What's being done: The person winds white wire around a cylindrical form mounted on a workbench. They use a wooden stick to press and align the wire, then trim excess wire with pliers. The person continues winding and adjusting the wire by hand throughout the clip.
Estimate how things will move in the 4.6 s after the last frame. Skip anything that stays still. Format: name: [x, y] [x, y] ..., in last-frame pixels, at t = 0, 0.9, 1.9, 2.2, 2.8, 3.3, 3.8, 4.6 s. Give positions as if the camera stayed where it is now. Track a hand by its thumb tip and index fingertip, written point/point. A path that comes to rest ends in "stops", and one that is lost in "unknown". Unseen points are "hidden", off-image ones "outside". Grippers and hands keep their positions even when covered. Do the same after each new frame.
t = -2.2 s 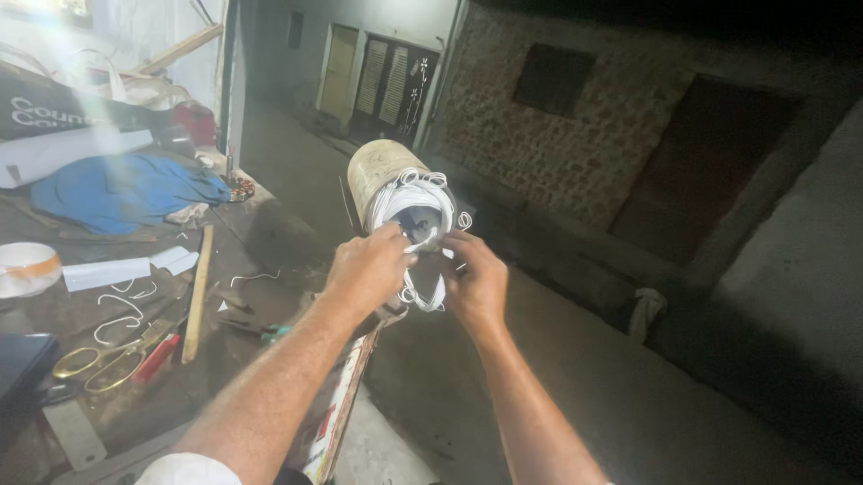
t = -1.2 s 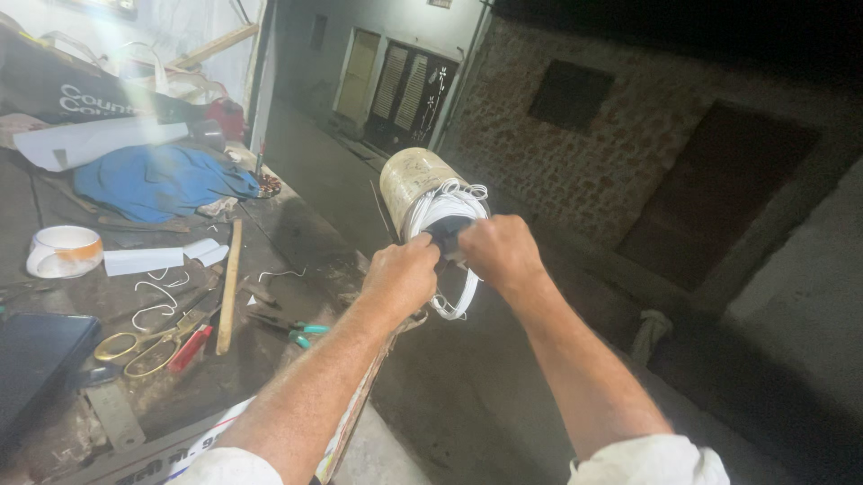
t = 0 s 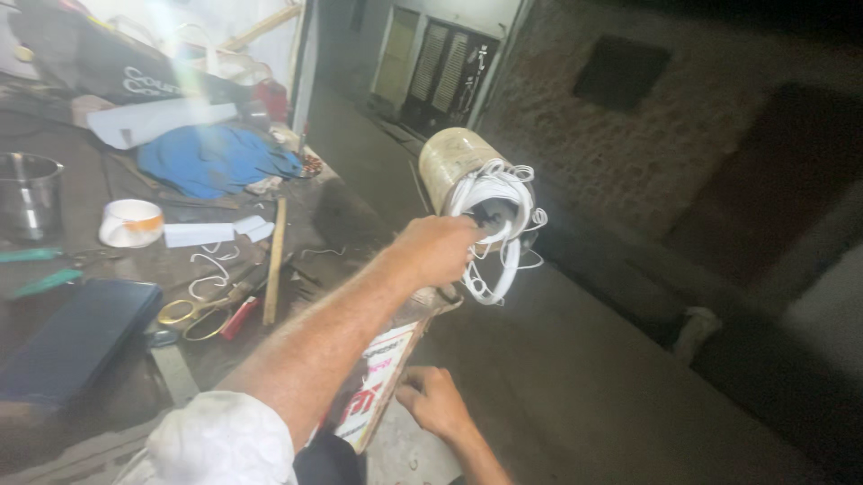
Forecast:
left hand: [461, 257]/[481, 243] [469, 251]/[484, 234] [473, 242]/[482, 233] [475, 247]/[479, 239] [473, 249]/[475, 239] [472, 252]/[473, 237] [476, 259]/[479, 228] [479, 256]/[477, 230]
right hand: [401, 390]/[400, 383] [484, 256]/[488, 247] [485, 244]/[499, 244] [500, 260]/[504, 235] [504, 257]/[493, 219] [508, 251]/[492, 233] [507, 243]/[496, 224] [500, 254]/[493, 226]

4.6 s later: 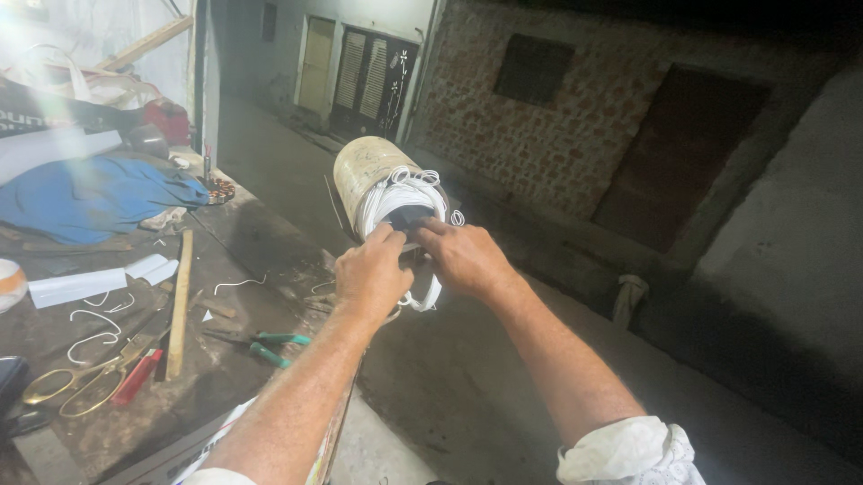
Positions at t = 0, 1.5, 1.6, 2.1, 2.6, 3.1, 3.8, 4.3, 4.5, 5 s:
white wire coil: [419, 269] [422, 273] [424, 268] [416, 257] [412, 251] [399, 251] [410, 265] [409, 271] stops
left hand: [407, 269]/[402, 243] [401, 267]/[406, 245] [398, 273]/[404, 233] [395, 280]/[398, 228] [392, 264]/[391, 236] [361, 259]/[362, 231] [388, 250]/[385, 245] [390, 253]/[388, 252] [384, 255]/[383, 247] [383, 271]/[382, 239]
right hand: [428, 264]/[417, 236] [432, 260]/[420, 239] [423, 254]/[415, 226] [485, 251]/[465, 281] [482, 232]/[464, 259] [413, 261]/[408, 231] [422, 255]/[412, 236] [415, 260]/[410, 240] [414, 262]/[408, 244] [412, 281]/[402, 239]

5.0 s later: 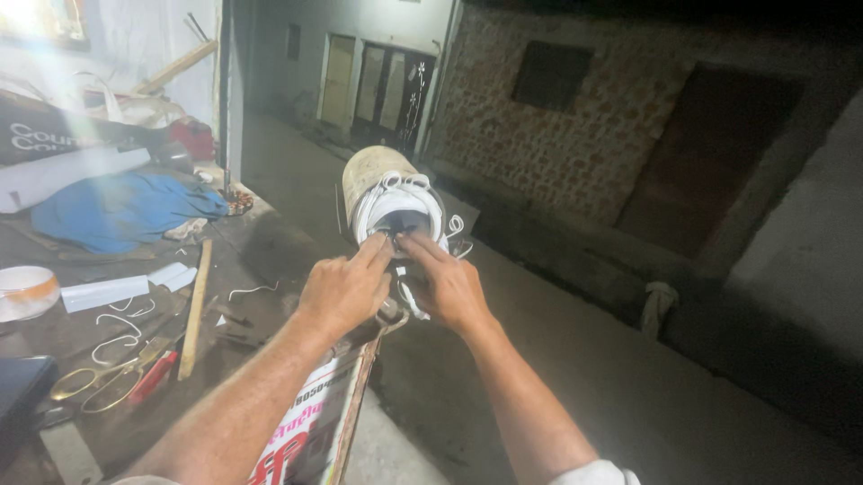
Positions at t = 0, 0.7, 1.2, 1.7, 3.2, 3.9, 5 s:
white wire coil: [409, 275] [424, 257] [426, 256] [425, 259] [420, 271] [418, 271] [424, 254]
left hand: [388, 276]/[386, 245] [397, 260]/[392, 250] [401, 274]/[392, 246] [395, 273]/[399, 254] [393, 272]/[399, 240] stops
right hand: [416, 286]/[405, 244] [414, 273]/[407, 259] [394, 291]/[408, 252] [397, 307]/[405, 257] [416, 234]/[431, 236] [414, 237]/[428, 244] [393, 292]/[405, 253]

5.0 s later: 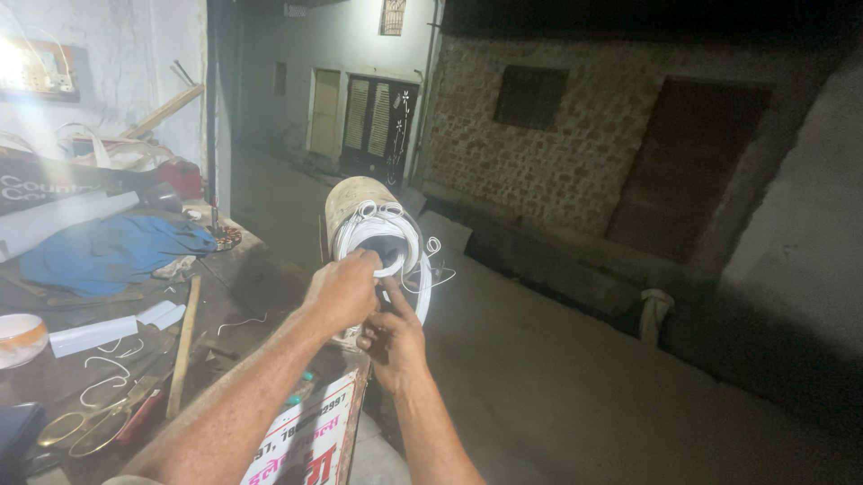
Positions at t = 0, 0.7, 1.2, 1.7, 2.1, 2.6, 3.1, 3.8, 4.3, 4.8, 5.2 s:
green-handled long-nose pliers: [299, 385] [299, 385] [299, 385] [299, 385] [299, 385] [261, 381] [301, 377] [359, 410] [403, 391] [405, 386] [404, 397]
left hand: [372, 289]/[373, 270] [375, 279]/[385, 264] [379, 293]/[391, 263] [303, 329]/[299, 315] [230, 377]/[228, 369] [246, 378]/[242, 359] [352, 298]/[354, 254] [343, 303]/[340, 271] [362, 295]/[357, 298] [377, 292]/[379, 295] [367, 304]/[362, 299]
right hand: [373, 316]/[384, 276] [350, 338]/[374, 278] [395, 327]/[414, 291] [403, 342]/[407, 328] [304, 395]/[310, 383] [277, 398]/[279, 382] [298, 389]/[318, 379] [348, 420]/[372, 423] [391, 403]/[382, 405] [392, 397]/[382, 396] [391, 404]/[381, 413]

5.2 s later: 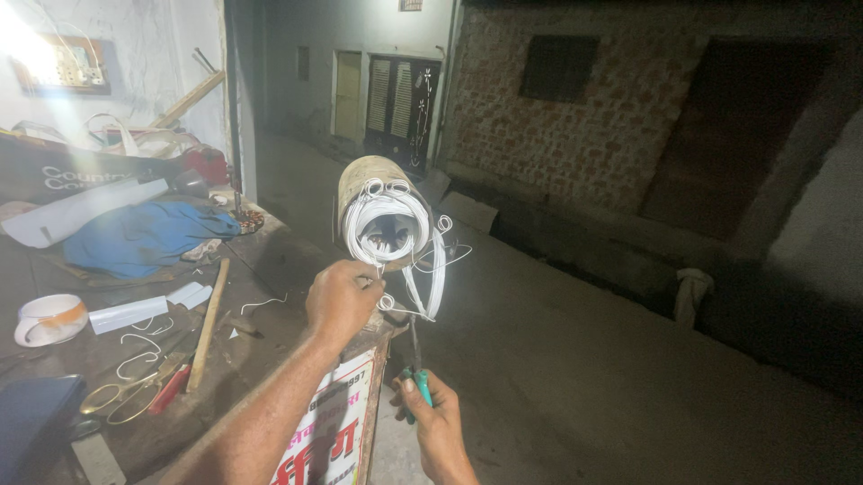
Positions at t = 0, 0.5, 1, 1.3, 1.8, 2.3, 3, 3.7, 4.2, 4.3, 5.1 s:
beige cylindrical motor stator: [379, 199] [379, 199] [379, 199] [368, 190] [365, 195] [364, 192] [365, 201] [368, 197] [363, 194] [368, 198] [361, 200]
green-handled long-nose pliers: [418, 376] [403, 378] [407, 335] [354, 242] [330, 241] [358, 245] [387, 236] [413, 226] [422, 237] [442, 255] [192, 414]
left hand: [381, 283]/[376, 277] [381, 266]/[380, 268] [332, 254]/[322, 253] [373, 260]/[341, 183] [367, 261]/[348, 184] [373, 264]/[350, 185] [399, 263]/[385, 191] [399, 249]/[410, 180] [409, 255]/[407, 181] [411, 257]/[407, 182] [387, 233]/[399, 188]
right hand: [405, 382]/[396, 391] [398, 390]/[389, 396] [414, 353]/[423, 344] [421, 265]/[424, 255] [422, 260]/[424, 243] [450, 279]/[457, 266] [450, 258]/[458, 248] [469, 249]/[470, 236] [480, 256]/[482, 247] [503, 274]/[502, 263] [316, 415]/[333, 411]

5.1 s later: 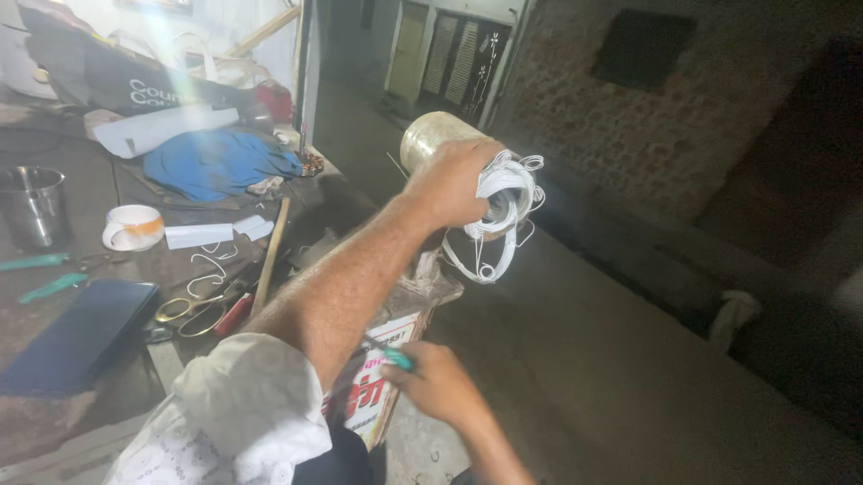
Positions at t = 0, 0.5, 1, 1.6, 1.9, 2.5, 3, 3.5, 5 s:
beige cylindrical motor stator: [454, 162] [454, 164] [462, 160] [459, 157] [456, 156] [459, 157] [458, 157] [458, 159] [473, 167]
green-handled long-nose pliers: [392, 354] [396, 327] [512, 302] [495, 220] [492, 223] [486, 223] [483, 223] [508, 234] [394, 312]
folded white insulation paper: hidden hidden hidden hidden hidden hidden hidden [484, 218] [359, 265]
left hand: [483, 199]/[504, 153] [486, 208]/[501, 152] [467, 208]/[496, 148] [459, 224]/[488, 139] [457, 226]/[484, 138] [464, 227]/[483, 140] [458, 220]/[483, 142] [484, 234]/[486, 136] [172, 292]/[167, 292]
right hand: [385, 368]/[397, 367] [388, 335]/[391, 347] [502, 324]/[516, 320] [491, 232]/[508, 242] [491, 232]/[510, 240] [486, 236]/[505, 229] [491, 231]/[507, 231] [532, 260]/[536, 261] [391, 329]/[407, 320]

